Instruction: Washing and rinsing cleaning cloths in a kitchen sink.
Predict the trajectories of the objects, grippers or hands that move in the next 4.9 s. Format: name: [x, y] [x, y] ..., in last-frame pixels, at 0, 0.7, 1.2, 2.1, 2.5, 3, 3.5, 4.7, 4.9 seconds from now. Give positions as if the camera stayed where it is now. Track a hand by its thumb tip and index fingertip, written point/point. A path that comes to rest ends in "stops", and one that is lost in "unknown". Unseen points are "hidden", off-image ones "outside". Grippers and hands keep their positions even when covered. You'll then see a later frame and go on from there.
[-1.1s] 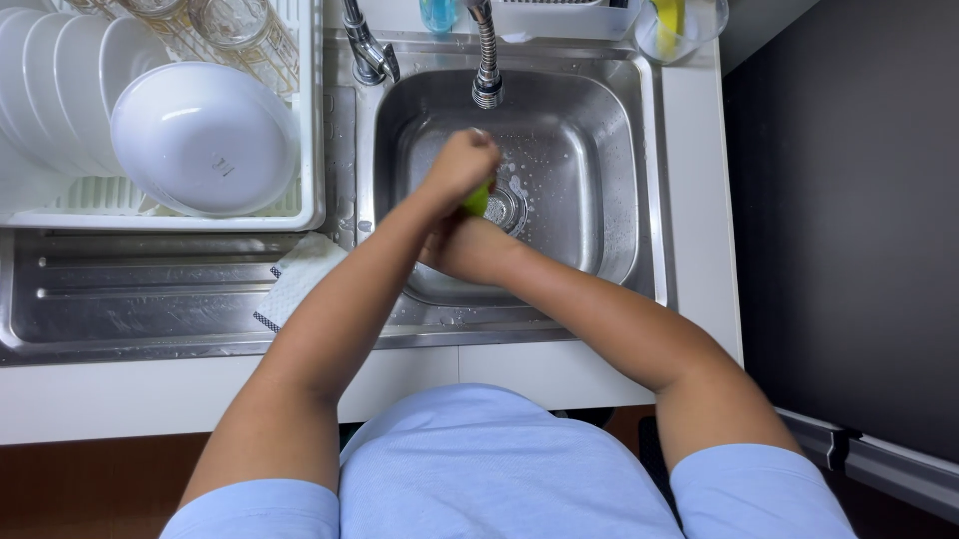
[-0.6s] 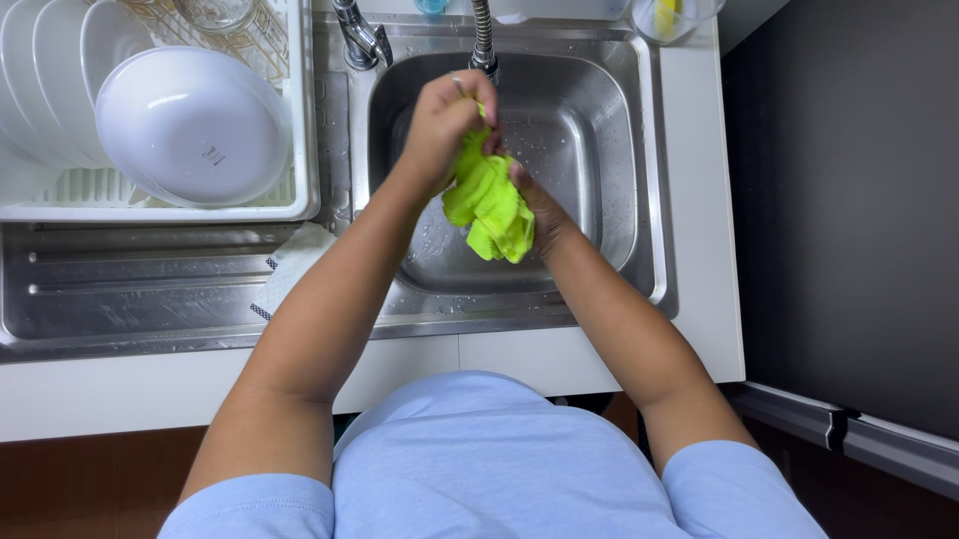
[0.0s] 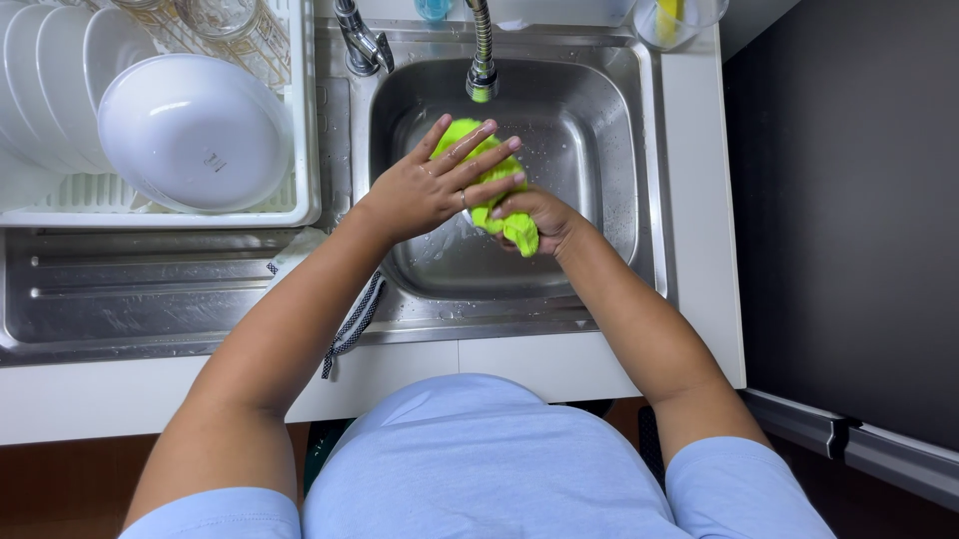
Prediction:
neon yellow-green cloth: [484, 183] [488, 214] [483, 214] [511, 202] [506, 207] [516, 198] [505, 218] [489, 202] [492, 183]
left hand: [469, 190]/[520, 164] [473, 198]/[480, 184] [483, 234]/[471, 213] [486, 215]/[495, 191] [504, 228]/[492, 188] [527, 240]/[507, 226] [480, 232]/[490, 194] [495, 232]/[497, 216] [495, 216]/[485, 182]
right hand: [496, 210]/[485, 200] [483, 243]/[491, 223] [505, 205]/[497, 192] [510, 173]/[526, 172] [526, 138]/[539, 170] [516, 158]/[528, 144] [500, 244]/[484, 223] [501, 175]/[498, 170] [508, 178]/[495, 157]

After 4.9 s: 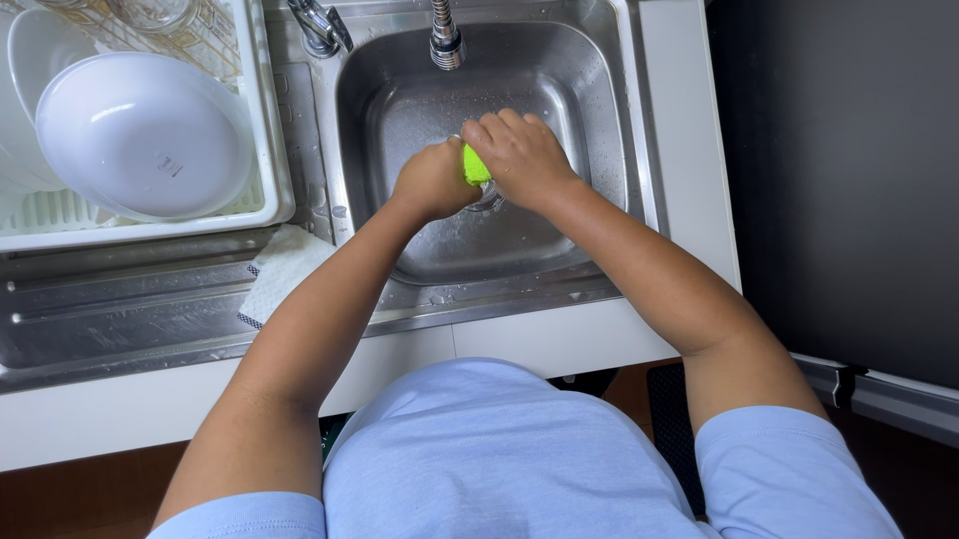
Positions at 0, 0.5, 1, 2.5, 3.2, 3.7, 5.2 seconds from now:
neon yellow-green cloth: [475, 165] [505, 187] [481, 193] [234, 338] [59, 482] [60, 463] [52, 447]
purple striped cloth: hidden hidden hidden [6, 386] [6, 386] [6, 386] outside
left hand: [482, 199]/[469, 164] [471, 169]/[476, 148] [457, 206]/[464, 188] [230, 382]/[223, 336] [94, 524]/[75, 500] [75, 500]/[86, 479] outside
right hand: [491, 157]/[475, 137] [487, 210]/[469, 183] [486, 206]/[485, 184] [261, 353]/[249, 308] [33, 462]/[36, 440] [9, 454]/[26, 425] [20, 431]/[33, 399]

